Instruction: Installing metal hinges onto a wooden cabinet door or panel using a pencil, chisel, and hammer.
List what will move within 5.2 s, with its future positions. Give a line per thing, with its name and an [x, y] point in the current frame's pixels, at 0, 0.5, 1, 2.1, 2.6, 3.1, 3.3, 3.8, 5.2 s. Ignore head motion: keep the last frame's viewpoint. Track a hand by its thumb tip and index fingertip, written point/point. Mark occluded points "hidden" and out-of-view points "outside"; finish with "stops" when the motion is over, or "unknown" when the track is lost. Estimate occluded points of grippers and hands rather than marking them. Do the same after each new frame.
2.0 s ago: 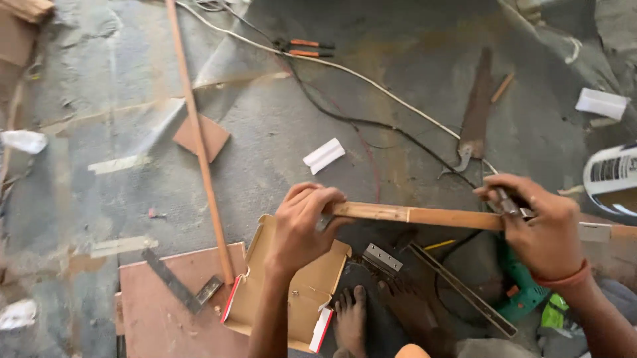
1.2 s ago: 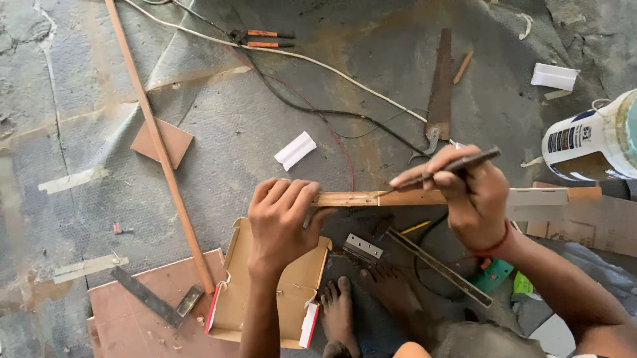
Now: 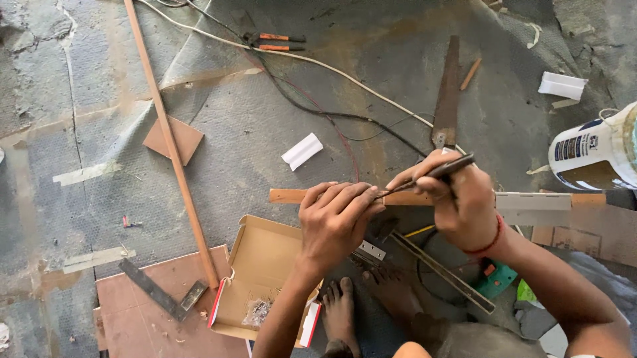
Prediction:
wooden cabinet door panel: [430, 199] [441, 199] [465, 201] [435, 198] [429, 198] [427, 201] [429, 199] [433, 197] [431, 204]
metal chisel: [430, 176] [404, 177] [395, 185] [383, 177] [385, 167] [389, 166] [390, 165] [397, 156] [393, 166]
hammer: [435, 266] [435, 266] [435, 266] [410, 241] [517, 252] [530, 178] [520, 183] [610, 148] [539, 156]
left hand: [379, 203]/[374, 191] [353, 210]/[373, 187] [374, 201]/[380, 191] [367, 190]/[372, 184] [372, 186]/[372, 179] [368, 181]/[378, 175] [368, 181]/[378, 173] [366, 184]/[379, 173] [366, 187]/[379, 176]
right hand: [422, 174]/[420, 174] [397, 188]/[392, 181] [393, 198]/[392, 187] [420, 260]/[424, 243] [534, 292]/[532, 274] [583, 231]/[599, 203] [593, 222]/[615, 202] [589, 220]/[627, 216] [571, 223]/[614, 216]

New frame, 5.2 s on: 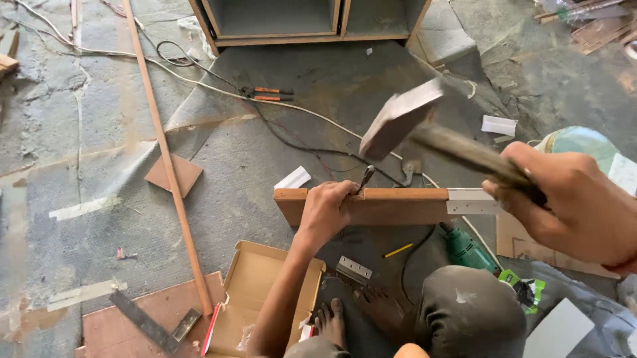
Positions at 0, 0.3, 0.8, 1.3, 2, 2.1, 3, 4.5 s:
wooden cabinet door panel: [398, 206] [396, 202] [378, 203] [405, 194] [409, 203] [417, 204] [405, 207] [411, 201]
metal chisel: [365, 178] [364, 178] [360, 180] [355, 183] [370, 168] [381, 169] hidden hidden
hammer: [458, 149] [445, 159] [460, 213] [400, 266] stops
left hand: [346, 197]/[355, 187] [348, 198]/[354, 188] [347, 196]/[351, 187] [345, 202]/[350, 172] [364, 192]/[356, 186] [369, 190]/[362, 186] [359, 189]/[359, 182] [362, 200]/[353, 188]
right hand: [491, 195]/[514, 185] [487, 194]/[504, 184] [485, 241]/[490, 239] [415, 286]/[408, 280] [375, 171]/[384, 159] [386, 163]/[394, 164] [385, 155]/[393, 144] [379, 186]/[383, 174]

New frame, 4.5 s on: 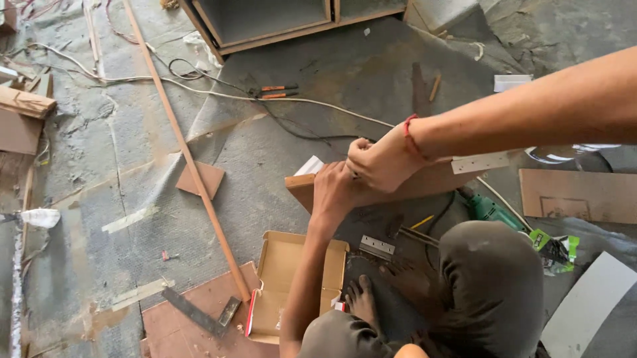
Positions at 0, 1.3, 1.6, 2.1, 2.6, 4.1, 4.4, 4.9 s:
wooden cabinet door panel: [418, 181] [408, 186] [406, 193] [409, 191] [411, 174] [412, 160] [413, 156] [408, 158]
metal chisel: hidden hidden hidden [411, 242] hidden [429, 204] [429, 204] hidden
silver metal hinge: [376, 248] [376, 248] [376, 248] [376, 248] [376, 248] [337, 171] [339, 178] [336, 178]
left hand: [369, 186]/[357, 176] [352, 178]/[347, 178] [357, 177]/[351, 175] [354, 194]/[351, 177] [341, 183]/[347, 170] [325, 184]/[314, 167] [321, 189]/[317, 169] [319, 188]/[316, 171]
right hand: [380, 170]/[382, 157] [365, 169]/[365, 159] [346, 145]/[346, 126] [431, 247]/[432, 243] [438, 247]/[436, 242] [346, 169]/[334, 158] [353, 173]/[333, 162] [349, 173]/[331, 164]

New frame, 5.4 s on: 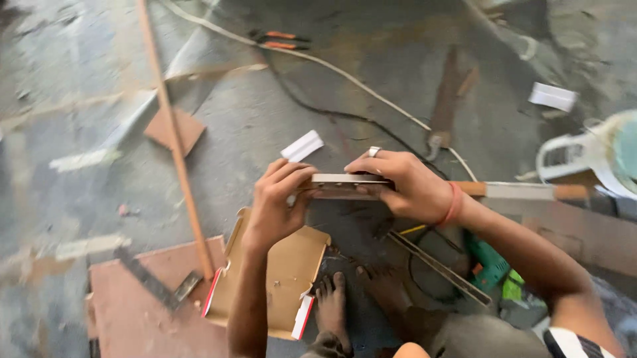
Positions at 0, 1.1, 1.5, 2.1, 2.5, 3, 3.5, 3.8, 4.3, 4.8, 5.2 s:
wooden cabinet door panel: [463, 190] [454, 194] [453, 194] [450, 197] [448, 196] [450, 198] [446, 195] stops
silver metal hinge: [348, 183] [345, 177] [344, 183] [342, 184] [342, 180] [342, 180] [341, 176] stops
left hand: [316, 190]/[316, 172] [319, 192]/[307, 160] [322, 198]/[323, 187] [342, 204]/[351, 192] [344, 202]/[350, 190] [344, 204]/[351, 192] [344, 199]/[352, 191] [342, 196]/[349, 189] [340, 196]/[347, 194] stops
right hand: [363, 189]/[348, 171] [364, 172]/[363, 177] [365, 176]/[361, 177] [362, 180]/[359, 179] [360, 174]/[360, 177] [355, 169]/[357, 177] [358, 165]/[356, 166] [358, 159]/[358, 162] stops

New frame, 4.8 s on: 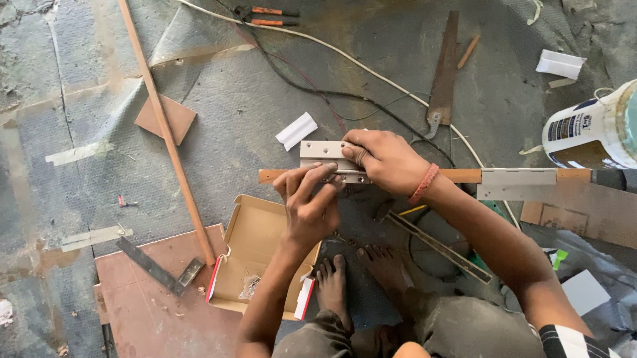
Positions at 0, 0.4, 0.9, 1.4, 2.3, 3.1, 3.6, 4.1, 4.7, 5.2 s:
wooden cabinet door panel: [441, 176] [441, 175] [441, 173] [424, 175] [401, 185] [411, 182] [399, 192] [388, 191] [445, 183] [445, 184]
silver metal hinge: [333, 160] [333, 159] [333, 158] [334, 156] [317, 161] [325, 157] [332, 156] stops
left hand: [332, 185]/[337, 184] [334, 187]/[339, 183] [337, 183]/[339, 182] [337, 184]/[337, 187] [318, 185]/[319, 184] [328, 183]/[328, 184] [334, 182]/[336, 181] [336, 185]/[338, 183] stops
right hand: [345, 150]/[345, 149] [345, 148]/[347, 149] [346, 147]/[344, 142] [379, 248]/[377, 240] [315, 232]/[311, 227] [326, 268]/[333, 258] [371, 175]/[360, 170] [377, 179]/[359, 175] [370, 184]/[361, 167] [355, 179]/[371, 177]

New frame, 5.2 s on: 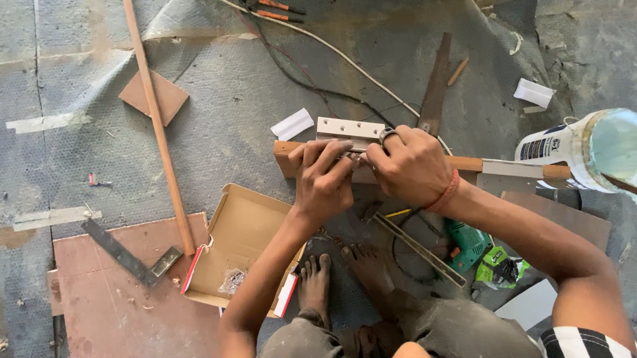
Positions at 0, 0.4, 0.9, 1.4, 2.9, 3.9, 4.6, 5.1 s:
wooden cabinet door panel: [453, 166] [455, 164] [397, 173] [459, 162] [463, 165] [394, 169] [462, 162] [455, 163]
right hand: [367, 158]/[383, 157] [364, 157]/[386, 157] [393, 164]/[374, 152] [390, 166]/[375, 150] [360, 166]/[386, 157] [396, 167]/[378, 151] [372, 170]/[385, 161] [368, 169]/[377, 158]

